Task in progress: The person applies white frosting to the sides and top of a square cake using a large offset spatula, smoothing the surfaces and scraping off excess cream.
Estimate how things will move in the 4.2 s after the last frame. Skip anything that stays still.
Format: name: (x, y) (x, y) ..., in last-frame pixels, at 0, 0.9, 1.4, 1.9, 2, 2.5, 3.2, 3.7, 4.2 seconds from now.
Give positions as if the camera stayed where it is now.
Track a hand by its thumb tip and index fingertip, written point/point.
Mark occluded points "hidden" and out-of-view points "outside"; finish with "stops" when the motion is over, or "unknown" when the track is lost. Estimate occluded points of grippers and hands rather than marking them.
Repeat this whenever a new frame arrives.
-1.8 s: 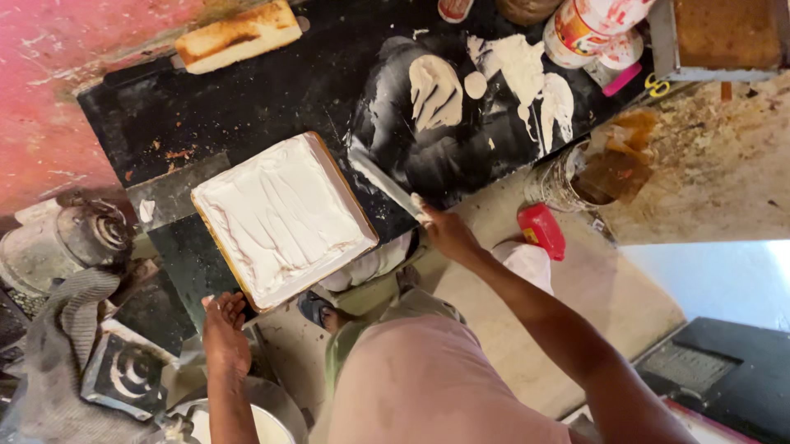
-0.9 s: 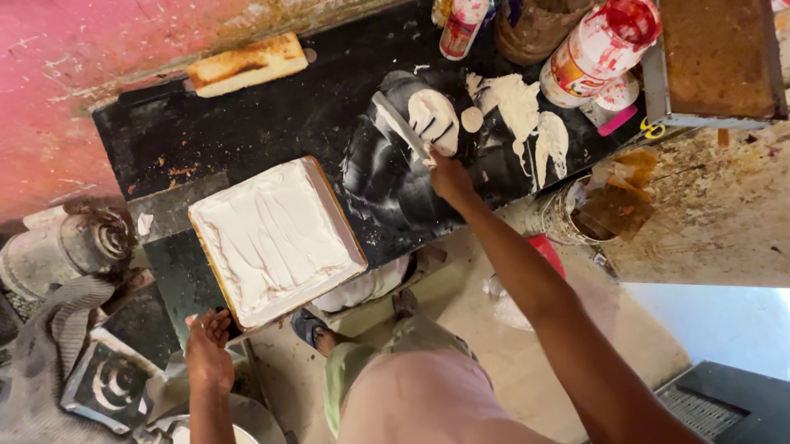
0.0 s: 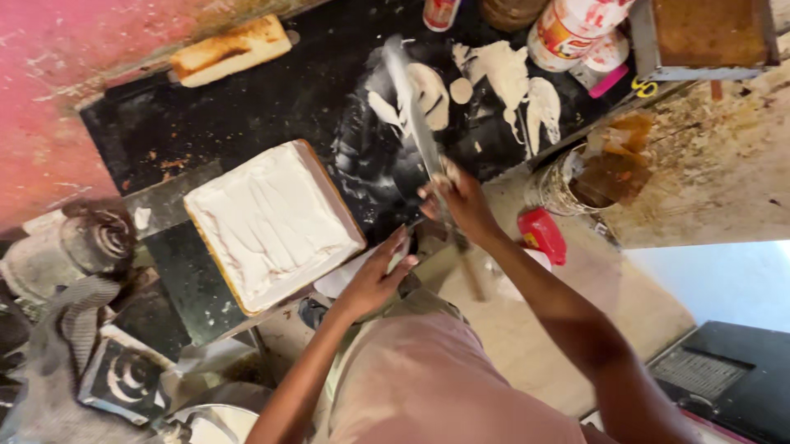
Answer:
square white frosted cake on gold board: (274, 227) (274, 227) (274, 227) (253, 218) (253, 217) (253, 211) (227, 222) (225, 219) (246, 207)
long metal spatula with wooden handle: (434, 170) (399, 204) (435, 139) (404, 204) (401, 214) (405, 212) (400, 217) (357, 191) (334, 201)
left hand: (408, 255)/(404, 228) (349, 284)/(350, 291) (391, 246)/(394, 242) (206, 262)/(229, 261) (211, 252)/(239, 257) (211, 239)/(236, 247) (207, 259)/(210, 253) (205, 253)/(214, 248) (172, 178)/(175, 187)
right hand: (438, 187)/(433, 169) (486, 56)/(487, 46) (423, 165)/(414, 169) (397, 207)/(394, 208) (394, 210)/(391, 212) (396, 207)/(396, 213) (395, 216)/(391, 220) (354, 216)/(365, 180) (349, 243)/(333, 220)

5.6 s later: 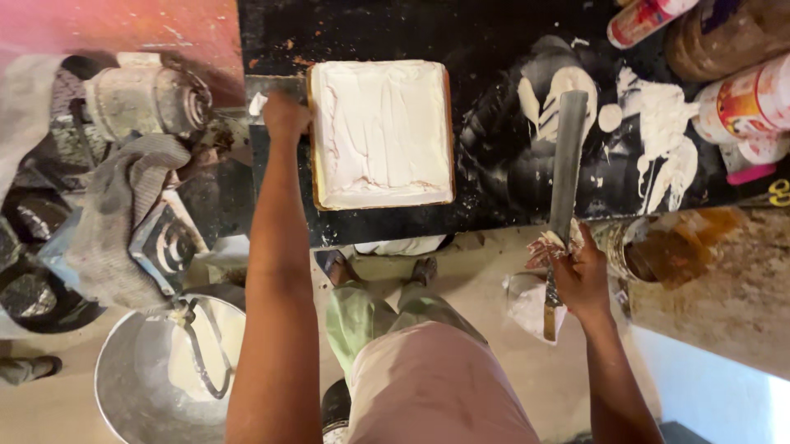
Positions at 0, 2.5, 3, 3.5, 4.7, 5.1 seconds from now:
long metal spatula with wooden handle: (562, 216) hidden (346, 79) (423, 83) (356, 92) (367, 99)
left hand: (311, 105)/(289, 103) (292, 222)/(291, 207) (291, 220)/(290, 204) (292, 217)/(291, 200) (297, 249)/(291, 234) (321, 280)/(301, 267)

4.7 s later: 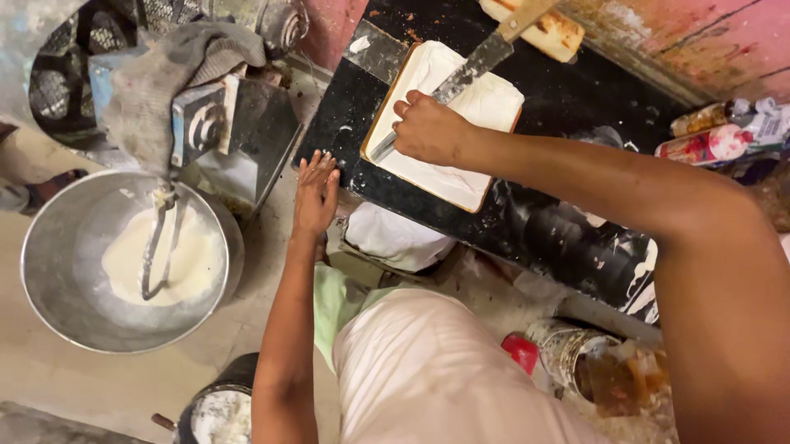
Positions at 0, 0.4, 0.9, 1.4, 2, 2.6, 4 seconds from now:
square white frosted cake on gold board: (444, 125) (444, 125) (444, 125) (444, 125) (444, 125) (435, 117) (406, 165)
long metal spatula with wooden handle: (475, 65) (478, 77) (510, 96) (569, 123) (600, 266) (494, 291) (501, 175)
left hand: (336, 172)/(335, 160) (339, 210)/(326, 191) (333, 229)/(320, 213) (346, 227)/(334, 209) (344, 175)/(339, 160) (344, 115)/(349, 131) (309, 190)/(324, 189)
right hand: (415, 143)/(423, 139) (426, 150)/(435, 144) (459, 168)/(467, 164) (509, 189)/(517, 185) (589, 265)/(588, 246) (503, 257)/(507, 246) (505, 139)/(509, 131)

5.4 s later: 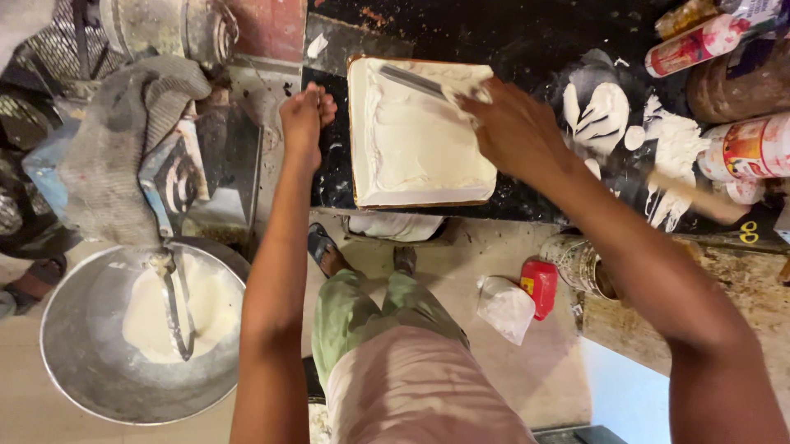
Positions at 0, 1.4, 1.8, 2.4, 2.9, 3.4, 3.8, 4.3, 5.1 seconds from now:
long metal spatula with wooden handle: (531, 130) (442, 8) (458, 36) (512, 75) (502, 84) (469, 76) (445, 84) (474, 88) (573, 96)
left hand: (314, 89)/(325, 98) (325, 167)/(325, 154) (326, 168)/(326, 155) (331, 169)/(330, 157) (328, 192)/(326, 180) (340, 233)/(341, 220) (339, 279)/(340, 267) (339, 322)/(338, 310) (343, 300)/(342, 288)
right hand: (484, 122)/(461, 98) (397, 55)/(398, 57) (403, 87)/(406, 90) (410, 146)/(414, 147) (405, 169)/(407, 171) (413, 174)/(410, 172) (425, 188)/(429, 176) (446, 189)/(452, 178) (534, 190)/(540, 184)

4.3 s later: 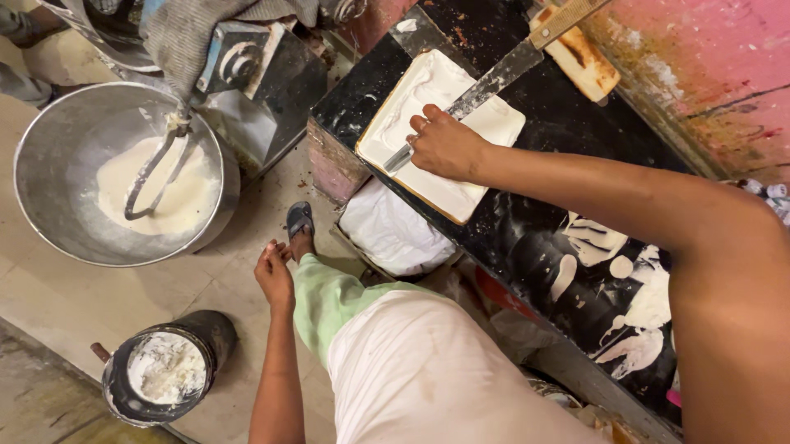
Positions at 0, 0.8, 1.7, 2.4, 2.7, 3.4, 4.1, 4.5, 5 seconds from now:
square white frosted cake on gold board: (439, 136) (439, 136) (439, 136) (448, 136) (449, 135) (445, 140) (442, 139) (442, 139) (434, 151)
long metal spatula with wooden handle: (494, 80) (570, 139) (465, 397) (460, 399) (468, 394) (495, 381) (508, 328) (511, 301) (456, 286)
left hand: (271, 245)/(278, 241) (288, 226)/(296, 222) (370, 103)/(369, 98) (429, 45)/(420, 44) (430, 49)/(422, 48) (404, 77)/(398, 66) (314, 196)/(311, 194) (318, 145)/(318, 139) (368, 96)/(364, 134)
right hand: (428, 155)/(439, 152) (500, 207)/(507, 207) (479, 351)/(499, 333) (482, 360)/(498, 353) (489, 358)/(504, 353) (514, 340)/(528, 328) (515, 294)/(527, 283) (517, 255)/(513, 248) (485, 237)/(477, 233)

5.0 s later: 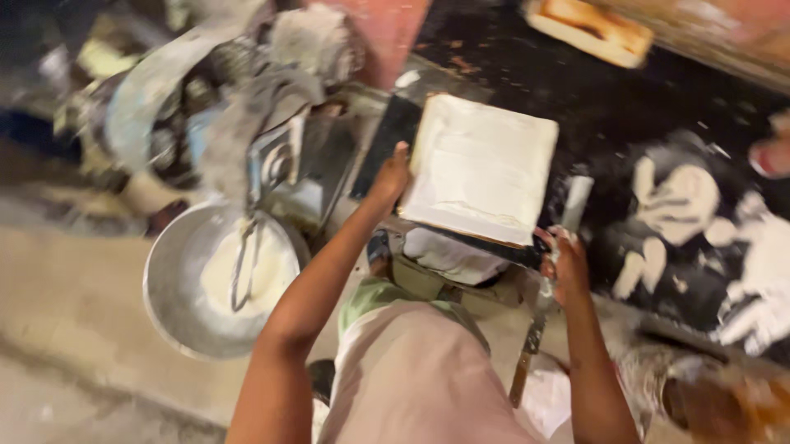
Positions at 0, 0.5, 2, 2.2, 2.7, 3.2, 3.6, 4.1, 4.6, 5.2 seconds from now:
square white frosted cake on gold board: (480, 170) (496, 161) (488, 156) stops
long metal spatula with wooden handle: (547, 292) (548, 290) (572, 256) (557, 274) (602, 220) (510, 71) (514, 61) (533, 54) (545, 74) (564, 119)
left hand: (401, 144)/(409, 176) (409, 124)/(432, 159) (402, 64)/(425, 92) (445, 39)/(467, 66) (385, 116)/(404, 132) (372, 178)/(400, 189) (375, 179)/(403, 190) (374, 179)/(402, 189) (375, 177)/(403, 187) (382, 178)/(410, 186)
right hand: (562, 234)/(551, 232) (573, 235)/(562, 238) (587, 204)/(576, 205) (582, 226)/(572, 221) (561, 177)/(567, 153) (485, 66)/(482, 68) (484, 66)/(482, 68) (485, 74)/(484, 76) (477, 104)/(480, 106) (455, 156)/(457, 159)

